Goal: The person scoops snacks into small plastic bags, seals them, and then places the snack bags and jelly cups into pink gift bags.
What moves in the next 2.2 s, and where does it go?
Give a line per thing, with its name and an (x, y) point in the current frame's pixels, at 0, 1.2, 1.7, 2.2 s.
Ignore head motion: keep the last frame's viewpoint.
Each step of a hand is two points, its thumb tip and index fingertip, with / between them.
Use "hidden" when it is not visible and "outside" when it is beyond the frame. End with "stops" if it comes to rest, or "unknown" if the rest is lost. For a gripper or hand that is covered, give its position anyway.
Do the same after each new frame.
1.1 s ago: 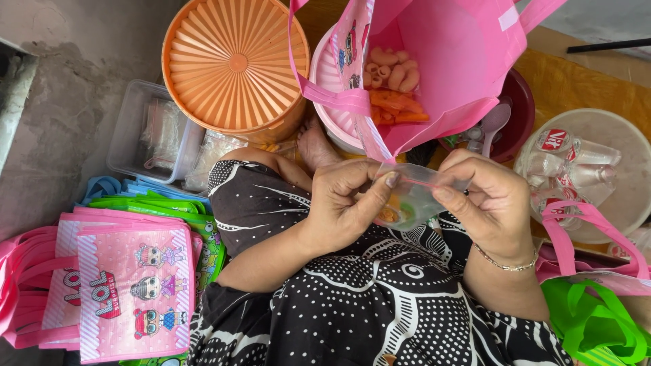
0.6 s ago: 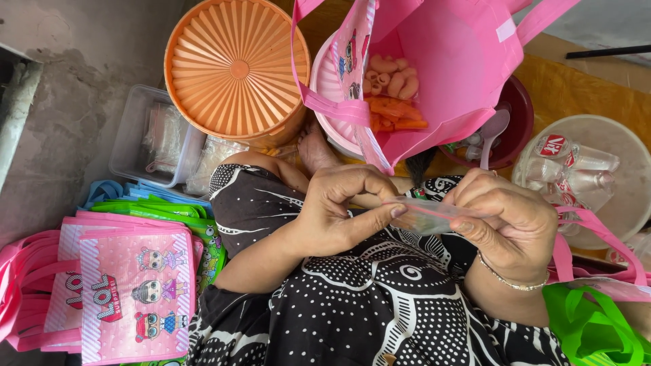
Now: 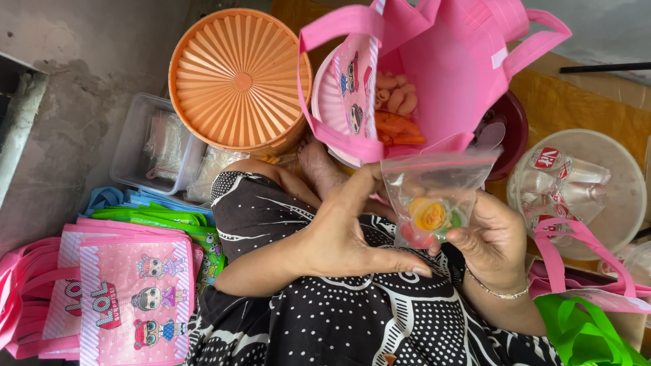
clear zip bag of jelly cups: (435, 198) (421, 191) (510, 61) (461, 144)
pink gift bag with snacks: (425, 86) (425, 86) (419, 99) (433, 107)
left hand: (419, 267)/(407, 173) (383, 224)/(372, 144) (438, 132)/(397, 66) (380, 156)/(379, 155)
right hand: (450, 234)/(433, 193) (444, 224)/(444, 182) (527, 69)/(535, 42) (487, 143)/(484, 143)

